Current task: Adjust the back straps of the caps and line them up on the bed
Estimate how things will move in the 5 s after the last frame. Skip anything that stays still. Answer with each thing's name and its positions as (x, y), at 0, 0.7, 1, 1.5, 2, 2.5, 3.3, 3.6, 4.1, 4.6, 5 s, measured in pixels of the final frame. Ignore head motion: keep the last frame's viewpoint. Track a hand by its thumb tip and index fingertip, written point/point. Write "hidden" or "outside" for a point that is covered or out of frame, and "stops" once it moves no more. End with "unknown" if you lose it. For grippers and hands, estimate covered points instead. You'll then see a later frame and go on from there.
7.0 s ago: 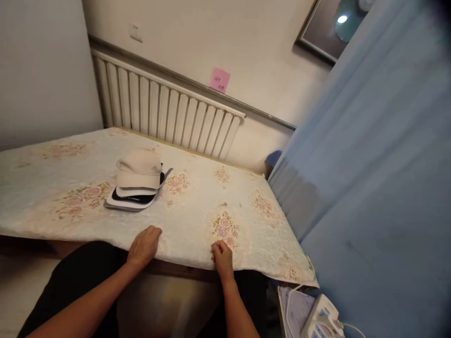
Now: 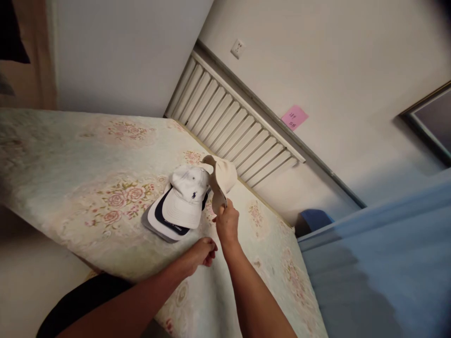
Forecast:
beige baseball cap: (221, 178) (244, 256) (244, 269) (233, 283) (231, 285) (231, 290) (230, 292) (228, 291) (225, 310) stops
left hand: (218, 242)/(217, 249) (218, 230)/(224, 240) (219, 233)/(224, 234) (219, 236)/(221, 235) (217, 234)/(219, 236) (222, 240)/(220, 241) (224, 252)/(222, 250) (221, 247)/(218, 244) (218, 251)/(218, 247) (220, 251)/(219, 247) (224, 252)/(219, 251)
right hand: (224, 206)/(219, 204) (257, 298)/(243, 322) (257, 327)/(257, 299) (254, 337)/(253, 318) (254, 328)/(254, 327) (254, 337)/(255, 335) (256, 251)/(251, 247) (250, 249)/(239, 253) (245, 261)/(242, 267) unknown

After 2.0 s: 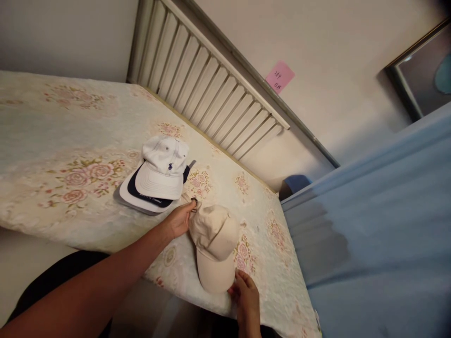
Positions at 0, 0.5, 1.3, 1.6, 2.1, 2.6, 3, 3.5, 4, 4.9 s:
beige baseball cap: (214, 244) (213, 248) (211, 249) (210, 249) (209, 263) (209, 263) (210, 262) (213, 273) (211, 277) (208, 282)
left hand: (198, 203)/(200, 205) (202, 207)/(200, 209) (204, 218)/(202, 216) (202, 214)/(199, 212) (200, 218)/(200, 215) (201, 218)/(201, 214) (205, 217)/(200, 218) (209, 223)/(205, 226) (209, 225)/(206, 226) (207, 235)/(207, 238)
right hand: (236, 273)/(237, 272) (236, 279)/(238, 277) (236, 213)/(232, 211) (230, 213)/(220, 217) (228, 224)/(226, 229) unknown

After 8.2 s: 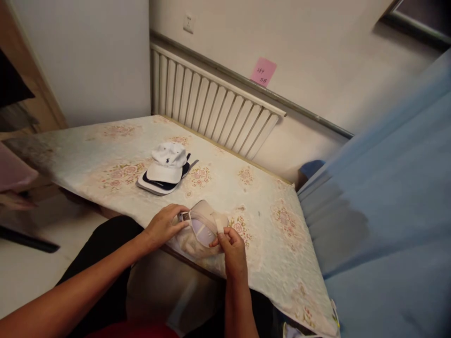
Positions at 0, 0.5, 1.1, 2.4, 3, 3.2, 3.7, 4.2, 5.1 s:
left hand: (188, 221)/(189, 213) (184, 223)/(190, 217) (191, 231)/(197, 224) (198, 236)/(202, 231) (194, 224)/(198, 218) (190, 218)/(193, 212) (192, 220)/(195, 215) stops
right hand: (220, 232)/(217, 237) (218, 234)/(216, 237) (208, 231)/(209, 233) (204, 234)/(209, 234) (211, 232)/(212, 230) (218, 231)/(218, 233) (211, 233)/(211, 233) (208, 222)/(209, 228) (206, 223)/(207, 229)

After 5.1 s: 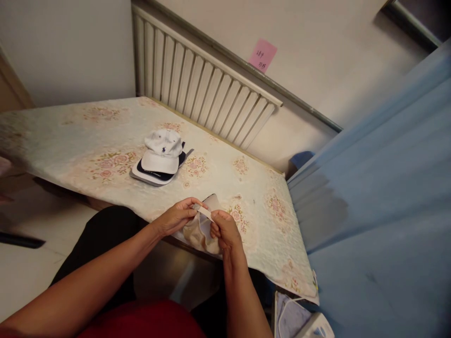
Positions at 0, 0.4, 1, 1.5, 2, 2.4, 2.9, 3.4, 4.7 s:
left hand: (199, 213)/(203, 206) (201, 215)/(204, 209) (202, 219)/(206, 212) (202, 222)/(203, 217) (201, 215)/(202, 211) (202, 217)/(200, 214) (206, 216)/(202, 219) (204, 220)/(197, 220) (196, 221)/(194, 217)
right hand: (212, 213)/(213, 218) (212, 214)/(211, 220) (207, 214)/(208, 219) (211, 219)/(208, 219) (220, 230)/(216, 228) (217, 230)/(215, 223) (203, 224)/(203, 217) (206, 225)/(206, 220) (225, 230)/(224, 225)

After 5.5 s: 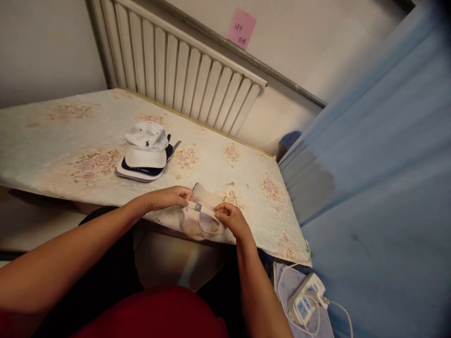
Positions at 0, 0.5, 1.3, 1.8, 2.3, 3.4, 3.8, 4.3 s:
beige baseball cap: (200, 214) (197, 218) (197, 219) (197, 219) (196, 221) (212, 211) (213, 188) (220, 203)
left hand: (189, 206)/(184, 204) (192, 209)/(187, 206) (192, 212)/(188, 209) (194, 211)/(188, 208) (193, 212)/(195, 207) (205, 231)/(212, 226) (228, 186)/(227, 174) (222, 181)/(219, 170)
right hand: (214, 214)/(214, 210) (198, 212)/(197, 205) (197, 213)/(200, 207) (196, 213)/(196, 206) (197, 213)/(198, 210) (203, 230)/(203, 227) (235, 191)/(238, 185) (214, 201)/(219, 186)

